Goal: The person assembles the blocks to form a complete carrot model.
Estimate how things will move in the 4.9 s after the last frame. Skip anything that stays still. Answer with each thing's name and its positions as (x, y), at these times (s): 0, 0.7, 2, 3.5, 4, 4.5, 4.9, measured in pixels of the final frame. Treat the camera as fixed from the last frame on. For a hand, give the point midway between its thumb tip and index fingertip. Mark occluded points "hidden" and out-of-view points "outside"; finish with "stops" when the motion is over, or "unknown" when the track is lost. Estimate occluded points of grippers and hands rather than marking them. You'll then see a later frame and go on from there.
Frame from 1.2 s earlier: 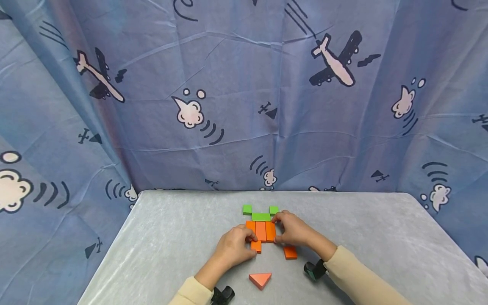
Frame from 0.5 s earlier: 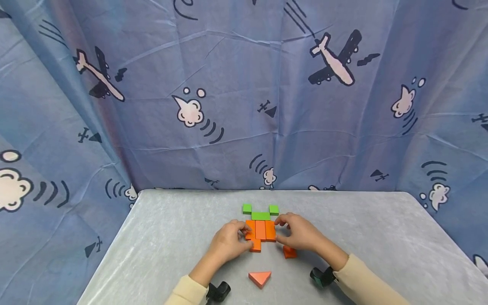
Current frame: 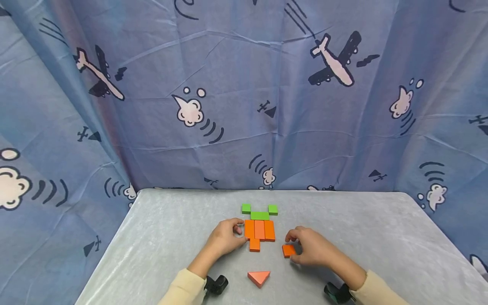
small orange square block: (289, 251) (288, 251) (271, 246) (266, 244) stops
right hand: (296, 249) (296, 252) (277, 246) (270, 251) (268, 268) (265, 279) (266, 271)

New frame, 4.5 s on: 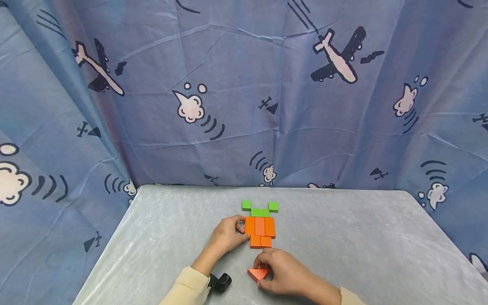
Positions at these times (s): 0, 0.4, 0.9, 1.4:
orange triangular block: (258, 274) (260, 267) (260, 258) (260, 251)
right hand: (266, 277) (266, 268) (265, 258) (267, 252)

